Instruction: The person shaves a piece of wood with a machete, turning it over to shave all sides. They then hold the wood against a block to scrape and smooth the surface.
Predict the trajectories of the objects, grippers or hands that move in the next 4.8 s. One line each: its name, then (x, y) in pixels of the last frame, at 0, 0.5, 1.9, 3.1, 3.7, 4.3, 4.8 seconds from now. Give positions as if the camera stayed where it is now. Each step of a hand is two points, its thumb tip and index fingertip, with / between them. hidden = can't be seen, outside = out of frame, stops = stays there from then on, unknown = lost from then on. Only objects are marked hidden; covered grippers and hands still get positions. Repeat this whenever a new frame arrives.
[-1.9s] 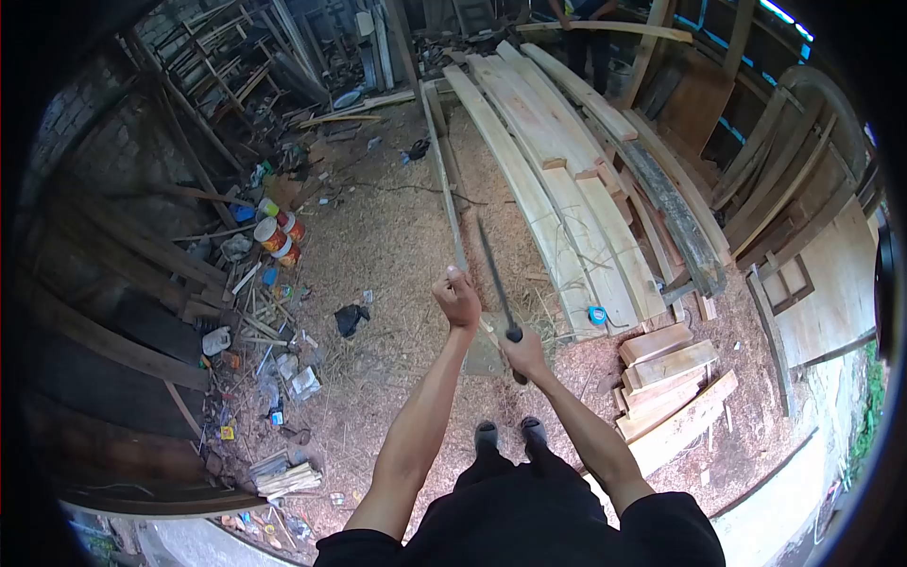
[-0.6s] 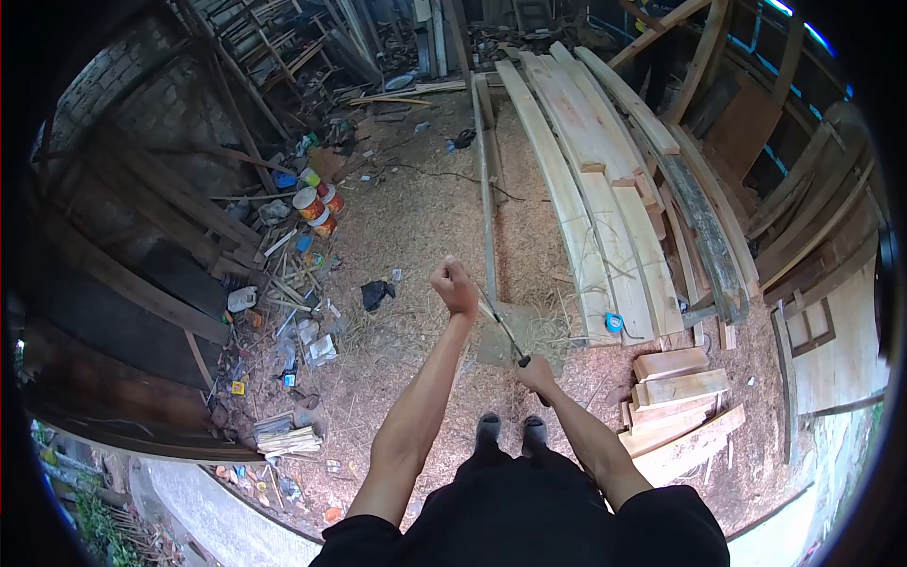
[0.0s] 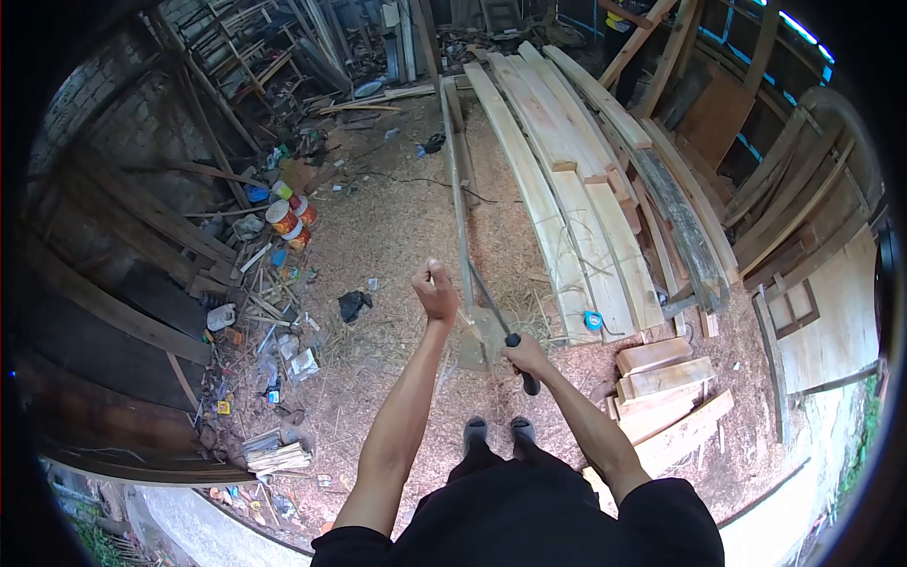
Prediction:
machete with black handle: (497, 315) (565, 357) (550, 348) (494, 303) (515, 277) (502, 283) (504, 339)
thin pale wood strip: (459, 310) (474, 298) (452, 301) (486, 302) (496, 302) (493, 309) (489, 309)
left hand: (432, 259)/(442, 279) (446, 245)/(455, 267) (418, 254)/(427, 277) (450, 264)/(461, 283) (456, 258)/(470, 277) stops
right hand: (505, 353)/(512, 353) (559, 374)/(560, 378) (548, 367)/(550, 368) (504, 345)/(510, 342) (511, 326)/(515, 325) (508, 334)/(512, 333) (515, 371)/(519, 375)

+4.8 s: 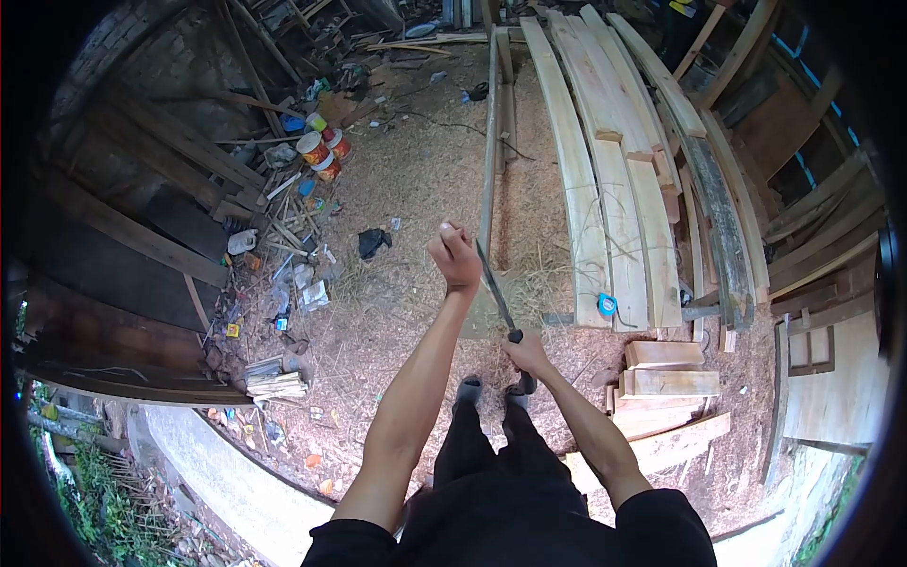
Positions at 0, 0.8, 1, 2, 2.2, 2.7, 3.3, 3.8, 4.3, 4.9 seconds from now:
machete with black handle: (502, 306) (510, 311) (509, 245) (502, 310) (504, 309) (504, 319) (511, 248) (507, 307) (507, 312) (510, 331)
left hand: (447, 220)/(462, 240) (437, 225)/(454, 246) (440, 226)/(458, 247) (451, 220)/(464, 239) (434, 229)/(454, 248) (439, 223)/(461, 243) (440, 225)/(460, 245) (458, 219)/(478, 243) (439, 228)/(448, 248) (425, 229)/(433, 249)
right hand: (506, 344)/(510, 349) (512, 346)/(519, 344) (500, 308)/(505, 303) (509, 343)/(513, 343) (502, 346)/(506, 351) (502, 338)/(509, 339) (501, 311)/(508, 313) (504, 344)/(506, 348) (508, 341)/(512, 344) (510, 351)/(514, 348)

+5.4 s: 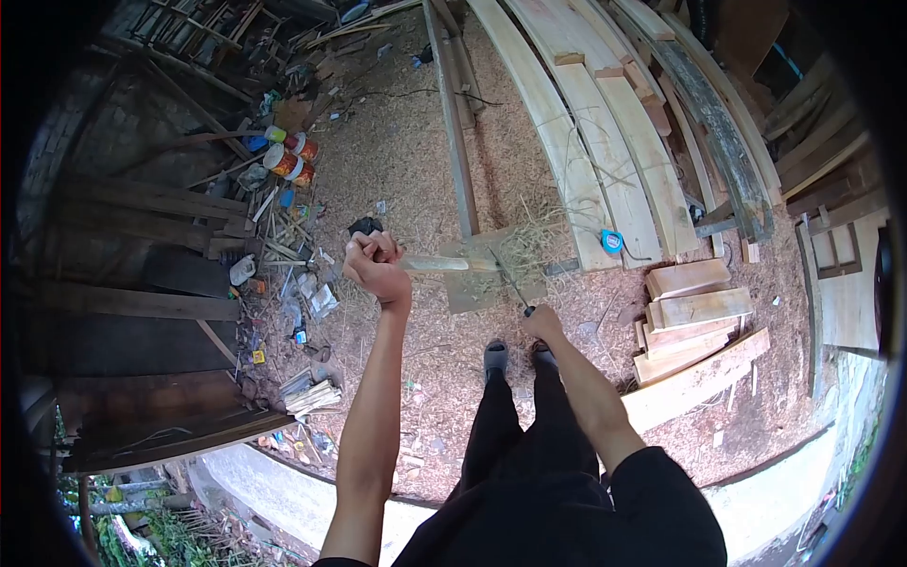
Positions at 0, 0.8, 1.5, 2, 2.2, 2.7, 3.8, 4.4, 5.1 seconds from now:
machete with black handle: (517, 293) (468, 257) (473, 266) (468, 272) (451, 268) (513, 284) (517, 305) (521, 308) (518, 300)
thin pale wood strip: (428, 253) (435, 244) (426, 245) (414, 251) (417, 248) (443, 234) (434, 234) (430, 239) (444, 235)
right hand: (527, 324)/(534, 318) (478, 300)/(482, 300) (485, 307)/(489, 303) (481, 304)/(485, 304) (477, 312)/(482, 307) (513, 315)/(516, 317) (520, 329)/(526, 324) (531, 335)/(537, 334) (526, 323)/(533, 321)

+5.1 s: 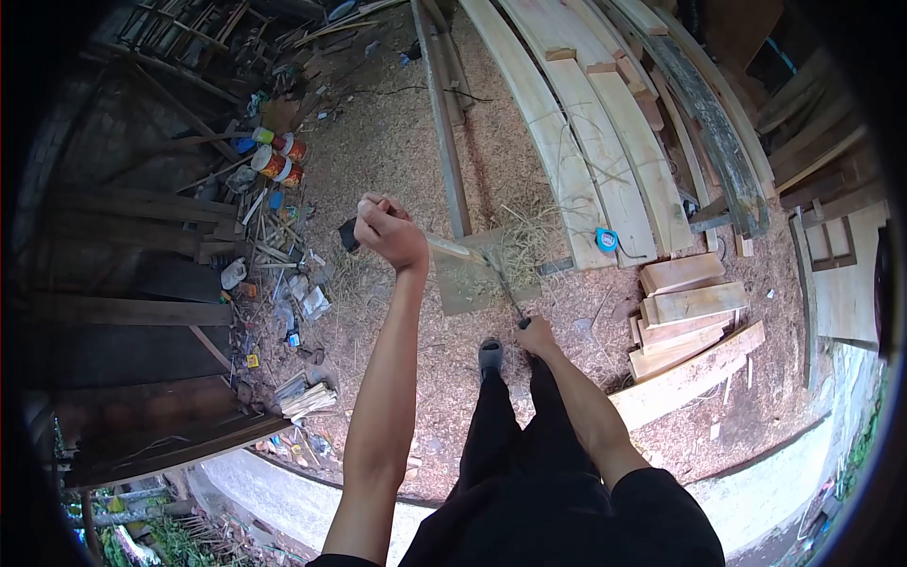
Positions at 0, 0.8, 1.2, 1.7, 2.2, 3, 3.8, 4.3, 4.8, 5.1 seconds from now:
machete with black handle: (513, 302) (512, 300) (485, 291) (441, 277) (416, 260) (417, 272) (426, 279) (440, 288) (428, 269) (461, 277)
thin pale wood strip: (438, 244) (420, 253) (380, 280) (371, 273) (379, 275) (381, 285) (386, 286) (374, 282) (372, 271) (373, 267)
left hand: (358, 198)/(387, 215) (338, 220)/(361, 234) (305, 257)/(317, 254) (317, 227)/(335, 233) (324, 230)/(354, 245) (321, 233)/(352, 248) (325, 236)/(357, 246) (312, 238)/(343, 249) (312, 234)/(341, 249) (303, 240)/(332, 254)
right hand: (521, 325)/(528, 323) (520, 333)/(528, 330) (489, 300)/(508, 318) (448, 284)/(456, 303) (431, 270)/(437, 303) (431, 277)/(438, 312) (439, 284)/(449, 315) (445, 290)/(460, 317) (438, 291)/(456, 313) (471, 283)/(465, 317)

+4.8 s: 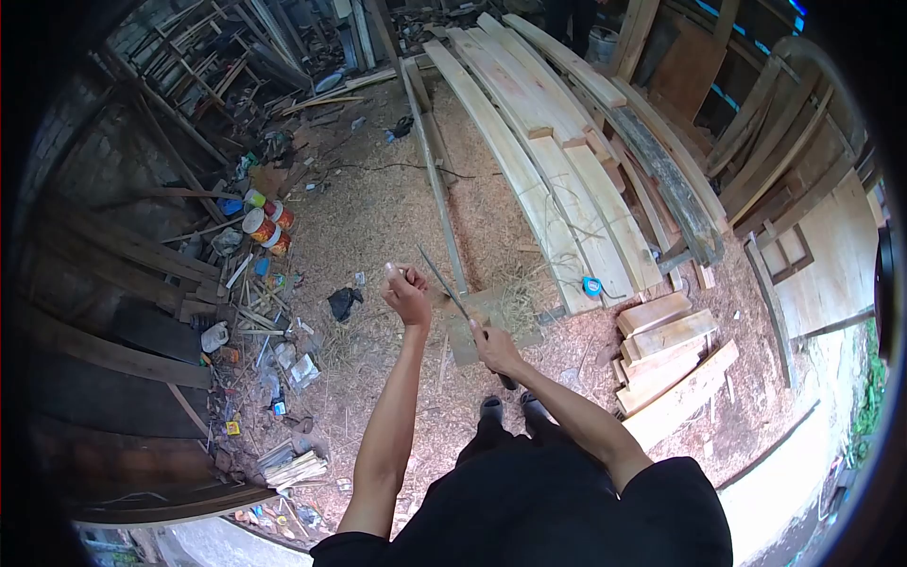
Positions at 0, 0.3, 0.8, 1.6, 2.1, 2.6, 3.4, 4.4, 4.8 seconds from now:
machete with black handle: (462, 309) (484, 320) (500, 329) (462, 294) (470, 304) (473, 322) (492, 328) (470, 312) (451, 295)
thin pale wood strip: (438, 298) (437, 295) (450, 284) (453, 294) (447, 298) (439, 303) (449, 290) (450, 286) (438, 294)
left hand: (386, 264)/(408, 280) (375, 269)/(398, 285) (382, 256)/(400, 273) (405, 262)/(423, 282) (401, 268)/(422, 284) (380, 277)/(400, 292) (387, 262)/(406, 278) (391, 261)/(405, 274) (380, 270)/(397, 282)
right hand: (474, 326)/(486, 348) (493, 324)/(489, 355) (503, 331)/(511, 351) (482, 307)/(487, 335) (487, 312)/(494, 342) (483, 331)/(495, 352) (502, 335)/(511, 354) (477, 316)/(486, 343) (466, 302)/(479, 334)

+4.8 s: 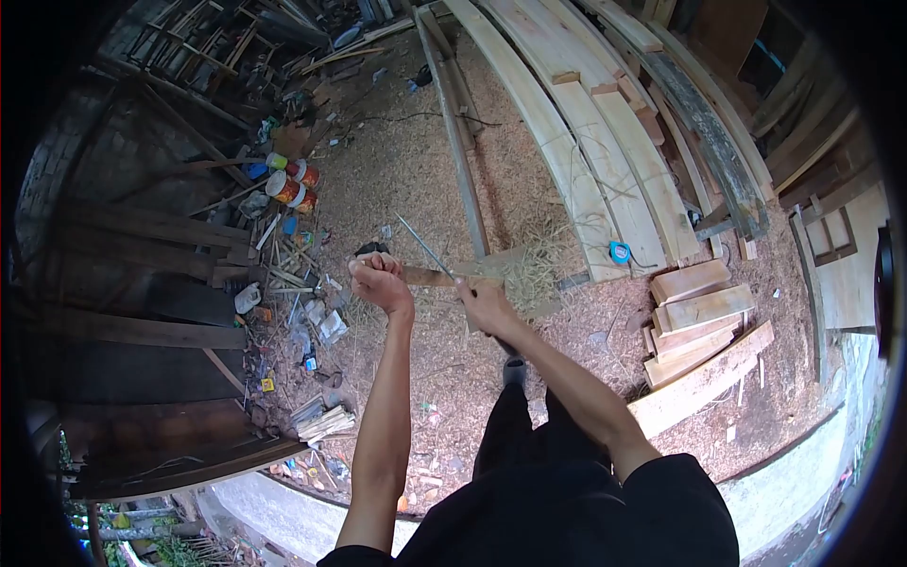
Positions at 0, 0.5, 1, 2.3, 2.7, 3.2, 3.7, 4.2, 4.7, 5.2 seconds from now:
machete with black handle: (445, 271) (466, 295) (471, 298) (521, 309) (460, 279) (487, 291) (478, 290) (452, 283) (465, 291) (453, 289)
thin pale wood strip: (421, 276) (422, 286) (423, 281) (420, 277) (421, 282) (420, 276) (419, 293) (419, 304) (417, 295) (407, 295)
left hand: (355, 255)/(375, 266) (350, 270)/(367, 282) (351, 260)/(369, 272) (346, 262)/(365, 274) (355, 255)/(379, 266) (385, 237)/(394, 236) (368, 233)/(384, 251) (377, 252)/(391, 270) (367, 245)/(384, 263) (361, 244)/(376, 261)
right hand: (460, 279)/(477, 312) (468, 297)/(482, 317) (480, 301)/(496, 322) (527, 316)/(539, 333) (479, 294)/(497, 323) (499, 295)/(516, 321) (494, 298)/(509, 325) (469, 290)/(474, 325) (480, 302)/(490, 329) (472, 299)/(479, 329)

